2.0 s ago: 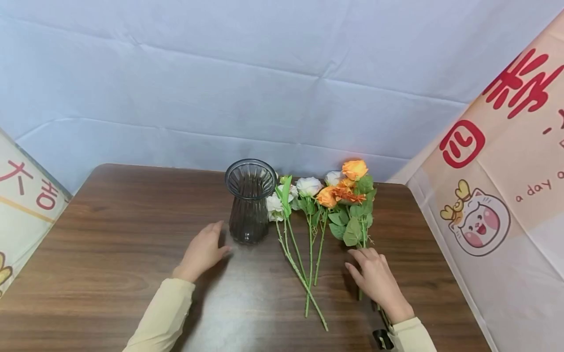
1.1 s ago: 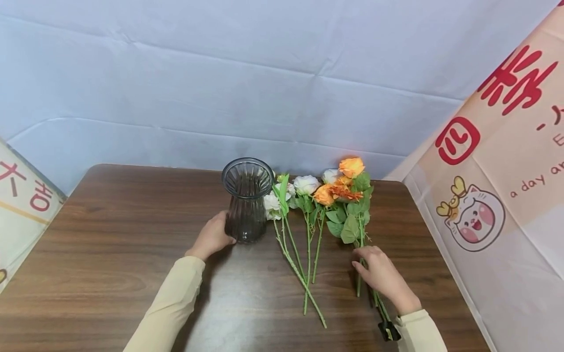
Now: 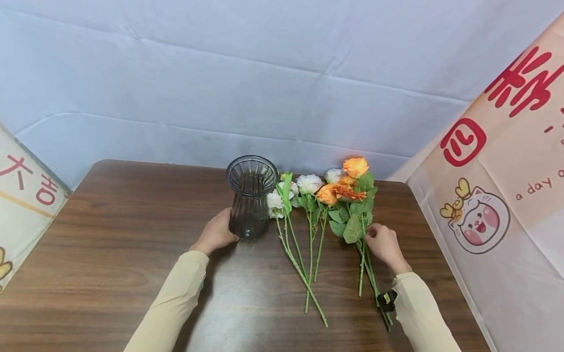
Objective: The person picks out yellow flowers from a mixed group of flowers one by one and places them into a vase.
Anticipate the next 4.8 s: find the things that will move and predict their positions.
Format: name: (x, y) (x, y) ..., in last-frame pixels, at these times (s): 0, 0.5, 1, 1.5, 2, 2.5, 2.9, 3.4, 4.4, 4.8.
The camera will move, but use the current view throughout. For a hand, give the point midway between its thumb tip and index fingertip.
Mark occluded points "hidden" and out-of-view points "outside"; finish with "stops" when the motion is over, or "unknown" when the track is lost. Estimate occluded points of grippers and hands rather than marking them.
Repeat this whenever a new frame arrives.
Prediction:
yellow-orange rose with leafy stem: (363, 220) (362, 220) (364, 218) (364, 221) (364, 220) (365, 217) (369, 211) (365, 211) (358, 198) (361, 182)
right hand: (373, 233) (371, 235) (374, 235) (370, 239) (370, 239) (368, 237) (367, 233) (361, 232) (353, 216) (354, 198)

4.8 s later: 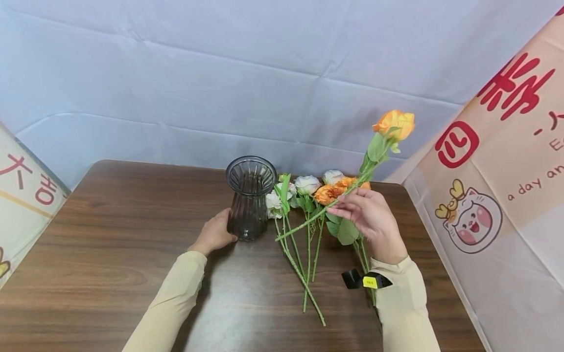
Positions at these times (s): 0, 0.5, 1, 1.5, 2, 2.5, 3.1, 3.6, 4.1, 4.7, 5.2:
yellow-orange rose with leafy stem: (358, 182) (363, 166) (362, 158) (361, 136) (351, 134) (332, 139) (306, 146) (284, 155) (265, 163) stops
right hand: (351, 197) (351, 184) (349, 173) (345, 151) (328, 153) (309, 162) (289, 172) (283, 180) (293, 184) (308, 189) (327, 198)

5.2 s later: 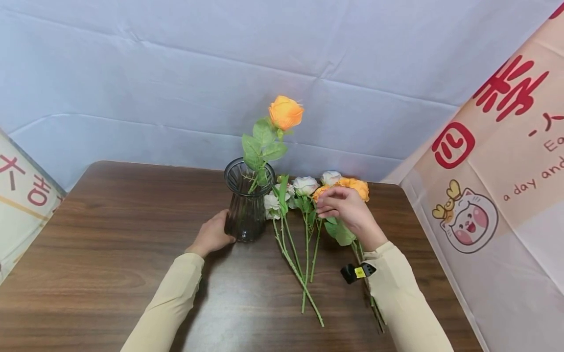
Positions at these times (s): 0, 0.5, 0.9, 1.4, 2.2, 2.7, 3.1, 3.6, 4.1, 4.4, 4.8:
right hand: (325, 199) (353, 209) (363, 216) (369, 229) (365, 242) (364, 243) (366, 243) (367, 242) (368, 236) (366, 233) (365, 230)

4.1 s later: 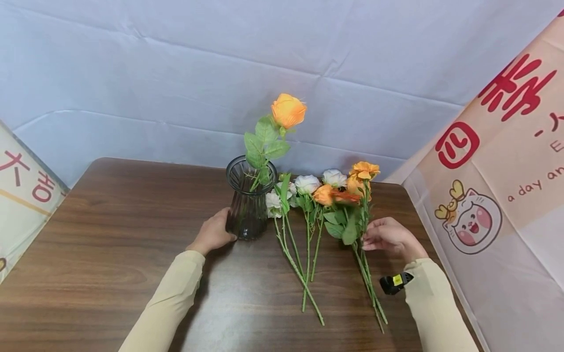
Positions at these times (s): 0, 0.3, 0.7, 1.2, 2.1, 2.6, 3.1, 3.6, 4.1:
ruffled yellow-orange carnation with thin stem: (365, 208) (363, 207) (366, 204) (369, 200) (364, 197) (364, 198) (367, 197) (373, 189) (377, 178)
right hand: (370, 235) (368, 232) (367, 230) (366, 223) (357, 217) (352, 219) (351, 214) (355, 204) (360, 193)

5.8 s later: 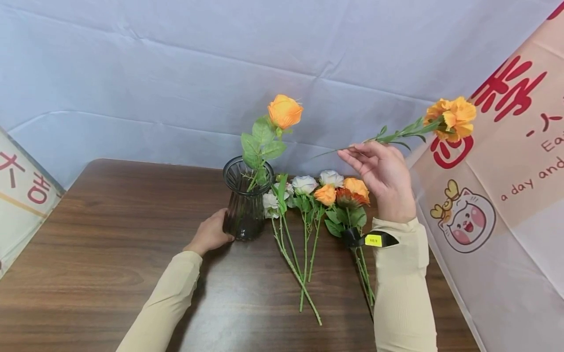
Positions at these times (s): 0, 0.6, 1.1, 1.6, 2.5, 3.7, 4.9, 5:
ruffled yellow-orange carnation with thin stem: (393, 136) (389, 135) (376, 136) (356, 137) (320, 147) (303, 152) stops
right hand: (366, 146) (355, 143) (341, 150) (321, 156) (289, 173) (287, 183) (343, 200) (347, 203)

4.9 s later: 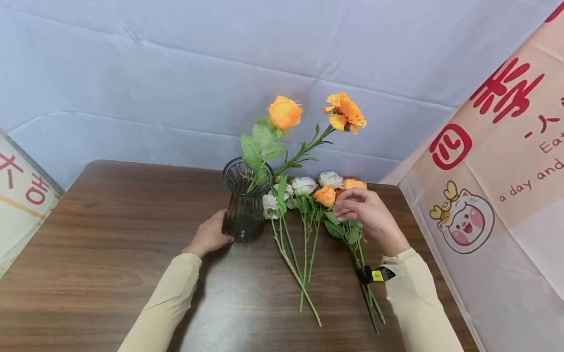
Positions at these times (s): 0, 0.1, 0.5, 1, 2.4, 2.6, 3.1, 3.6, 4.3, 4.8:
right hand: (343, 201) (347, 204) (361, 212) (369, 229) (363, 253) stops

